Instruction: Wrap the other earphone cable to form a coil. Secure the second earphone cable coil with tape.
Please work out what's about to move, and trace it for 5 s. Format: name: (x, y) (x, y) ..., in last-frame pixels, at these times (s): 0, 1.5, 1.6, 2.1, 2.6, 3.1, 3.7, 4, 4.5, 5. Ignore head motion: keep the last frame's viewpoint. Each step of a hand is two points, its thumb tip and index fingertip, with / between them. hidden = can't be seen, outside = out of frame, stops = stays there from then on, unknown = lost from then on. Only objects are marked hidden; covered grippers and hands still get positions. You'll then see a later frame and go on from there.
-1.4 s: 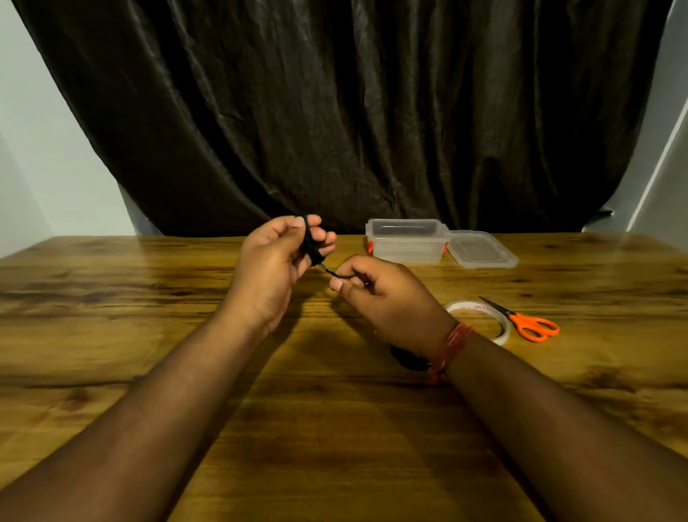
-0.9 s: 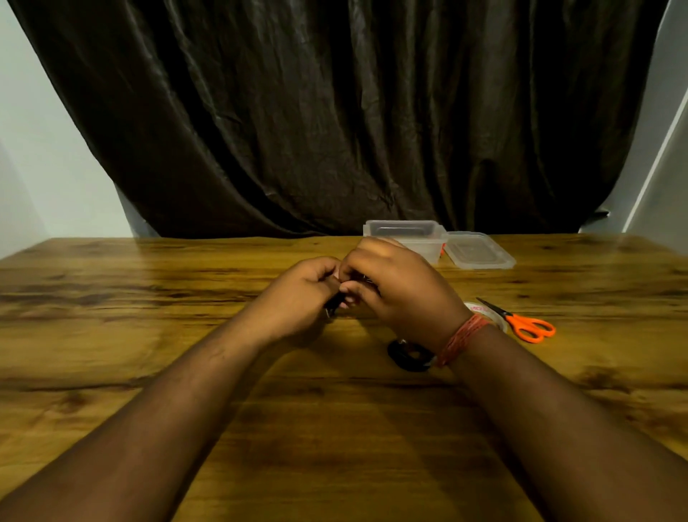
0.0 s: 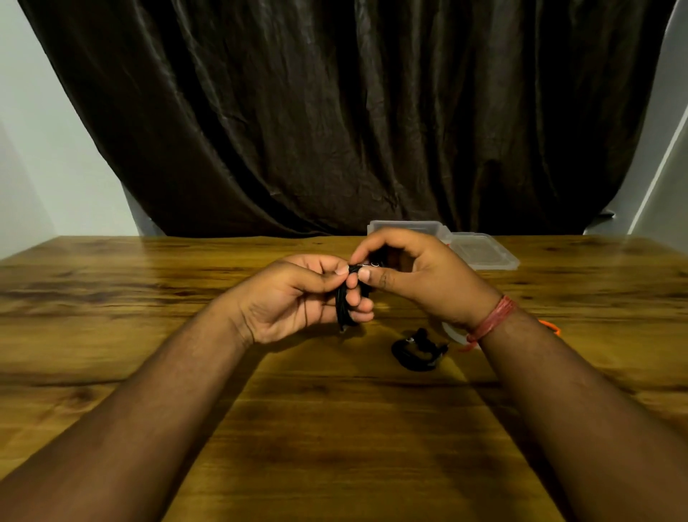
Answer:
black earphones: (346, 296) (357, 286) (356, 286) (351, 280) (357, 281) (353, 285) (357, 282) (358, 284) (342, 283) (346, 283)
roll of clear tape: (457, 333) (457, 333) (457, 333) (457, 333) (457, 333) (457, 333) (457, 333) (457, 333) (457, 333) (469, 324)
left hand: (349, 281)/(361, 286) (348, 258)/(353, 262) (346, 257)/(347, 257) (342, 253)/(348, 255) (350, 262)/(352, 255) (346, 265)/(363, 264) (347, 271)/(357, 264) (342, 274)/(358, 267) (340, 260)/(354, 267) (369, 291)/(366, 281)
right hand: (362, 273)/(353, 260) (362, 260)/(360, 255) (361, 259)/(359, 255) (362, 259)/(360, 251) (364, 259)/(365, 255) (361, 260)/(363, 255) (364, 259)/(364, 254) (362, 262)/(362, 256) (429, 275)/(427, 271) (477, 345)/(469, 337)

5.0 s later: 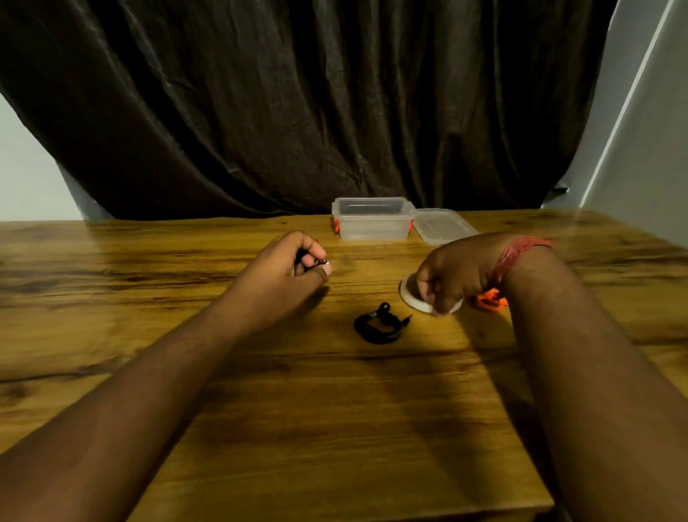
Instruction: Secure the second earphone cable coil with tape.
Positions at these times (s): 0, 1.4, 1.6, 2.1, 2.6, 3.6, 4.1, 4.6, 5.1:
black earphones: (306, 259) (303, 249) (290, 245) (308, 243) (312, 258) (306, 262) (308, 264) (308, 263) (284, 242)
roll of clear tape: (427, 294) (322, 254) (320, 246) (319, 253) (305, 255) (307, 251) (311, 253) (313, 251) (327, 235)
left hand: (330, 267)/(326, 256) (315, 256)/(323, 238) (312, 247)/(314, 226) (323, 258)/(327, 262) (317, 260)/(331, 268) (312, 260)/(327, 265) (314, 259)/(328, 265) (314, 263)/(328, 265) (309, 231)/(305, 226)
right hand: (438, 316)/(430, 308) (359, 268)/(343, 262) (357, 263)/(341, 258) (350, 249)/(348, 253) (340, 244)/(346, 250) (342, 236)/(346, 241) (340, 239)/(345, 244) (339, 237)/(347, 241) (336, 235)/(345, 241)

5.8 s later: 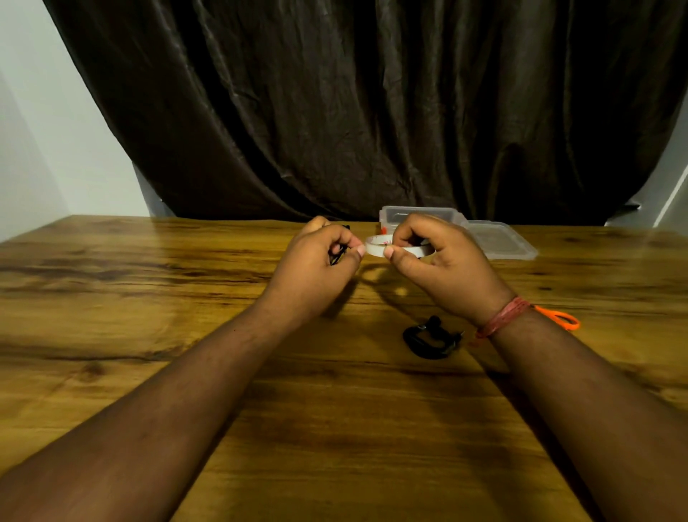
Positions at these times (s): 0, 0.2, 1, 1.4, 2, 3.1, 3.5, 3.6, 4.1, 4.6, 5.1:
black earphones: (340, 251) (340, 251) (342, 250) (346, 259) (330, 241) (335, 238) (347, 240) (350, 240) (356, 241) stops
roll of clear tape: (396, 246) (393, 249) (398, 248) (378, 252) (360, 277) (358, 282) (368, 289) stops
orange-handled scissors: (554, 316) (554, 316) (554, 316) (554, 316) (554, 316) (554, 316) (554, 316) (554, 316) (518, 316) (442, 292) (429, 270)
left hand: (361, 246)/(363, 247) (359, 249)/(359, 250) (363, 247)/(363, 249) (355, 241)/(358, 247) (333, 242)/(340, 245) (337, 223)/(342, 232) (354, 226)/(356, 234) stops
right hand: (386, 248)/(397, 253) (386, 251)/(396, 255) (393, 245)/(404, 251) (391, 250)/(380, 248) (360, 286)/(373, 309) (357, 301)/(354, 294) (490, 276)/(498, 278) unknown

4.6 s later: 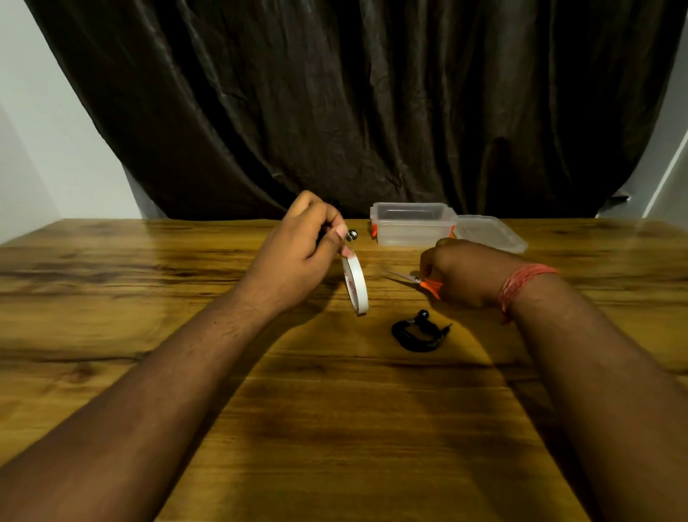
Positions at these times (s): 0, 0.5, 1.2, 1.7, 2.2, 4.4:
orange-handled scissors: (424, 284) (409, 262) (406, 267) (392, 266) (395, 263) (527, 324)
right hand: (426, 292)/(422, 277) (420, 280)/(412, 262) (414, 286)/(404, 260) (400, 289)/(379, 257) (405, 274)/(378, 249) (443, 276)/(454, 273)

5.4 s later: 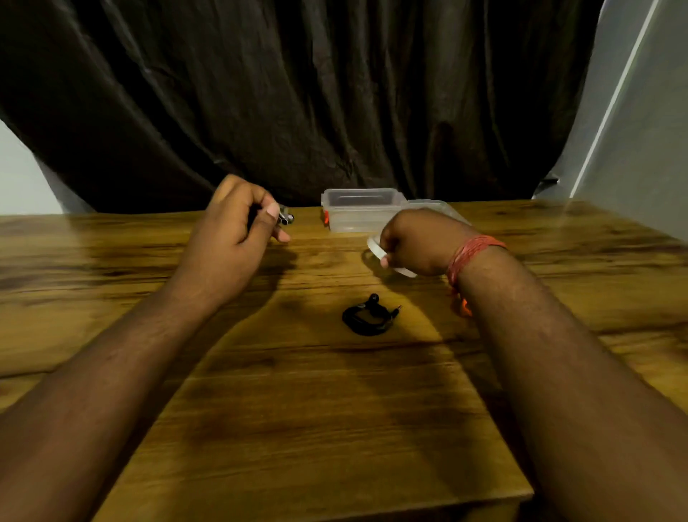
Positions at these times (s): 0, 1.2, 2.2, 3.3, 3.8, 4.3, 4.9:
black earphones: (275, 217) (296, 252) (301, 262) (297, 263) (303, 269) (298, 271) (296, 273)
roll of clear tape: (389, 257) hidden (415, 267) stops
left hand: (271, 200)/(275, 209) (299, 237)/(302, 243) (293, 239)/(298, 238) (290, 247)/(299, 238) (294, 249)/(303, 244) (295, 230)/(299, 250) (290, 242)/(300, 235)
right hand: (381, 262)/(387, 263) (304, 245)/(304, 246) (314, 221)/(312, 222) (312, 234)/(310, 233) (316, 240)/(314, 235) (307, 250)/(307, 250) (303, 252)/(300, 245)

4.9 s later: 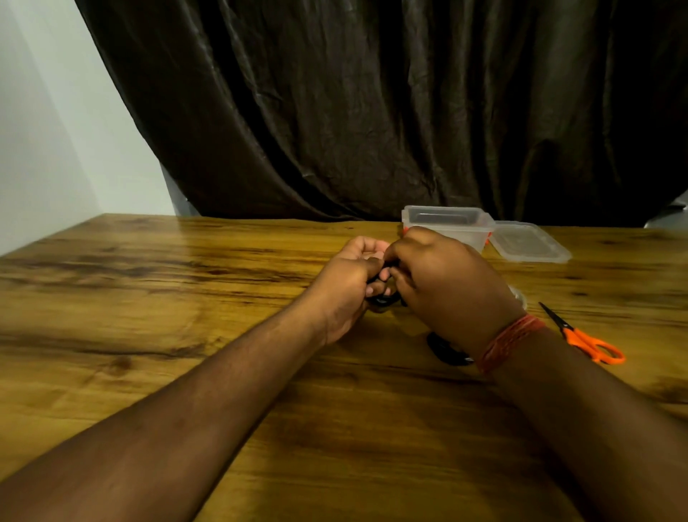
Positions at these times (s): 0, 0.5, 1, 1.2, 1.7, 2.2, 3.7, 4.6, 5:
black earphones: (383, 291) (384, 286) (394, 278) (392, 282) (393, 276) (398, 278) (392, 282) (389, 286) (393, 276)
left hand: (378, 259)/(390, 253) (378, 264)/(383, 254) (383, 260)/(390, 253) (384, 252)/(390, 255) (382, 252)/(390, 253) (394, 247)/(400, 258) (388, 263)/(394, 267) (393, 271)/(403, 244) (388, 245)/(399, 223)
right hand: (393, 270)/(389, 263) (386, 267)/(385, 254) (409, 244)/(408, 243) (401, 258)/(402, 256) (411, 248)/(412, 248) (408, 262)/(410, 258) (396, 271)/(398, 255) (399, 279)/(395, 255) (386, 276)/(389, 259)

